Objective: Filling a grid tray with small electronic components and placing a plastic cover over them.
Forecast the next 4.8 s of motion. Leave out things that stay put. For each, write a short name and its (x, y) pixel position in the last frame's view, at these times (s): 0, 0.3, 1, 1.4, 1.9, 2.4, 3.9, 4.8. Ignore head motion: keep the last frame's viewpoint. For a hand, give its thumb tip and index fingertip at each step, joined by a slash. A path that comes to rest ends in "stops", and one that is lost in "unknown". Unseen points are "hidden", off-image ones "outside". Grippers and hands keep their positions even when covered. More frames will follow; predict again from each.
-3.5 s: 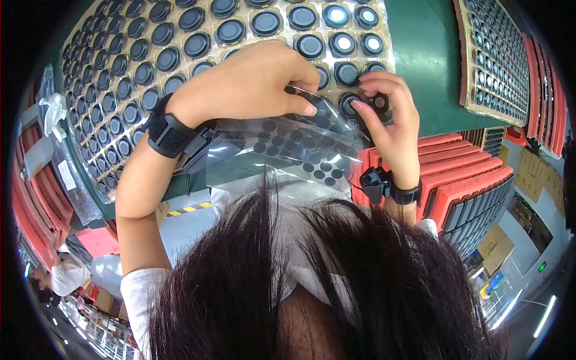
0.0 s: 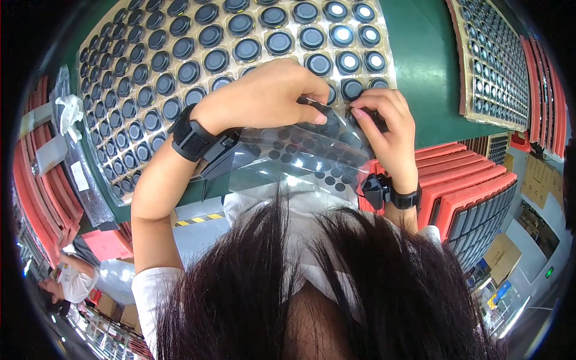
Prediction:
clear plastic sheet of black round stickers: (301, 155) (302, 155) (311, 145) (317, 142) (328, 131) (331, 140) (330, 142) (311, 157)
black round sticker: hidden hidden hidden hidden hidden hidden (344, 90) (387, 116)
left hand: (320, 120)/(314, 103) (319, 119)/(313, 103) (327, 103)/(317, 97) (326, 102)/(317, 98) (333, 94)/(328, 87) (330, 88)/(323, 85) (325, 87)/(322, 84) (320, 106)/(314, 101)

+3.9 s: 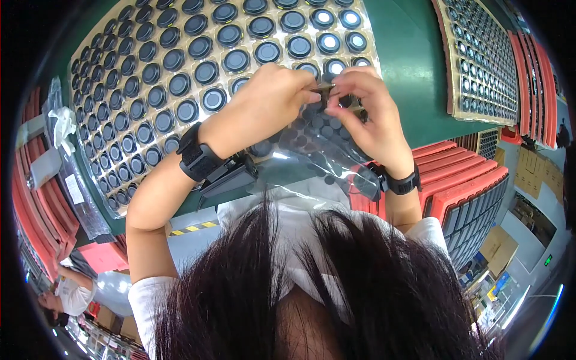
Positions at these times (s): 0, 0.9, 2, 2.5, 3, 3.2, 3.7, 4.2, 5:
clear plastic sheet of black round stickers: (320, 148) (302, 165) stops
black round sticker: (331, 97) (375, 121) (397, 97) (365, 65) (361, 66) (361, 67) (355, 41) stops
left hand: (313, 95)/(309, 92) (308, 114)/(302, 109) (308, 115)/(302, 109) (308, 118)/(303, 113) stops
right hand: (332, 109)/(331, 80) (378, 122)/(413, 80) (387, 104)/(414, 74) (369, 71)/(390, 40) (365, 73)/(388, 43) (365, 75)/(385, 44) (379, 54)/(384, 41) (362, 46)/(362, 44) (361, 50)/(362, 45)

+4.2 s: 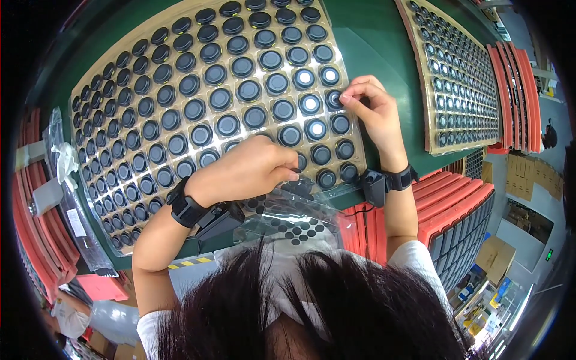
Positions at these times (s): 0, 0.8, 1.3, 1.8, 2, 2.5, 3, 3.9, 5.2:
right hand: (342, 99)/(343, 96) (341, 102)/(342, 97) (340, 101)/(343, 91) (341, 97)/(347, 81) (341, 96)/(346, 80) (341, 95)/(345, 82) (345, 103)/(349, 88) (306, 164)/(306, 157) (307, 174)/(308, 166)

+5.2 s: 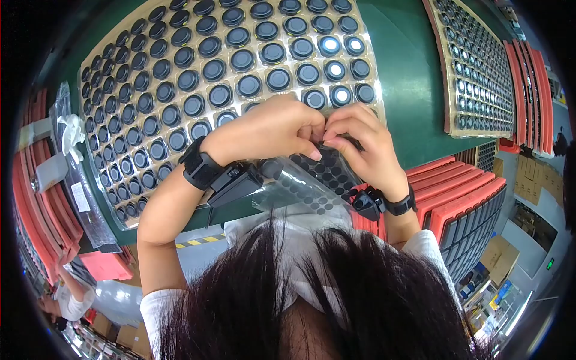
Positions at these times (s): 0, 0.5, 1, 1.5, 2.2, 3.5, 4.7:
clear plastic sheet of black round stickers: (311, 180) (312, 180) (312, 179) (311, 180) (313, 180) (327, 163) (326, 177)
left hand: (318, 156)/(310, 141) (316, 158)/(310, 142) (316, 157)/(308, 141) (318, 153)/(308, 138) (321, 152)/(310, 139) (325, 125)/(316, 123) (321, 141)/(319, 134)
right hand: (329, 141)/(331, 133) (327, 144)/(332, 136) (326, 140)/(330, 134) (326, 136)/(330, 130) (327, 137)/(332, 131) (358, 155)/(366, 120) (343, 144)/(343, 121)

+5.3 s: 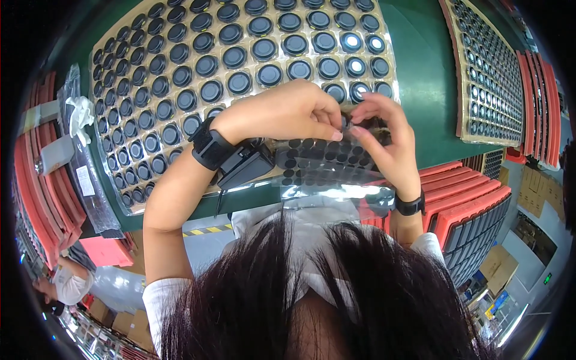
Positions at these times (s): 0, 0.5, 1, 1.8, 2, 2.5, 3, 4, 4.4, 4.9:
left hand: (337, 139)/(335, 130) (337, 140)/(332, 131) (337, 136)/(333, 131) (339, 135)/(331, 132) (339, 135)/(331, 132) (338, 134)/(332, 130) (345, 131)/(341, 123) (334, 125)/(332, 116) stops
right hand: (354, 132)/(360, 96) (356, 130)/(357, 99) (356, 124)/(352, 103) (357, 122)/(352, 105) unknown

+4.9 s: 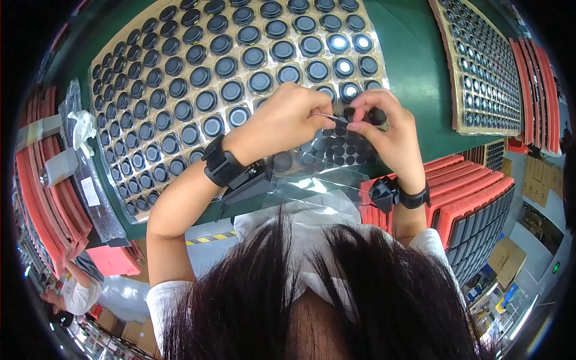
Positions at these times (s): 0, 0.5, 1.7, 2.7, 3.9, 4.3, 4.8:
clear plastic sheet of black round stickers: (321, 162) (323, 159) (322, 155) (322, 153) (320, 144) (318, 146) (314, 148)
black round sticker: (342, 121) (344, 121) (353, 118) (354, 114) (355, 89) (350, 88) (344, 94)
left hand: (329, 124)/(324, 117) (331, 125)/(324, 118) (330, 118)/(328, 109) (327, 111)/(326, 103) (325, 104)/(317, 97) (326, 104)/(317, 97) (327, 109)/(319, 104)
right hand: (355, 128)/(357, 100) (352, 127)/(355, 81) (360, 125)/(351, 87) (357, 122)/(356, 89) (357, 87)/(362, 53) (353, 91)/(351, 64) (345, 100)/(343, 79)

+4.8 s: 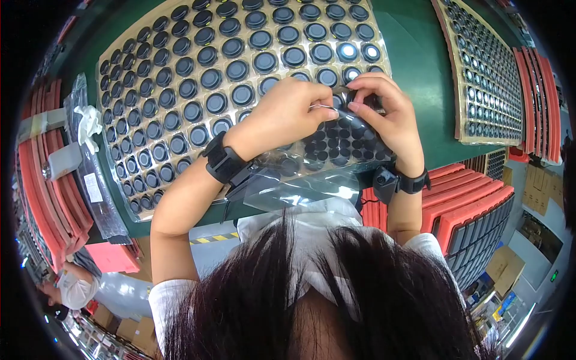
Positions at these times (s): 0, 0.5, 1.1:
clear plastic sheet of black round stickers: (320, 153) (317, 159) (315, 169)
left hand: (334, 116)/(326, 110) (334, 115)/(326, 110) (327, 131)/(318, 123)
right hand: (352, 107)/(351, 87) (363, 100)/(371, 68) (364, 100)/(381, 60)

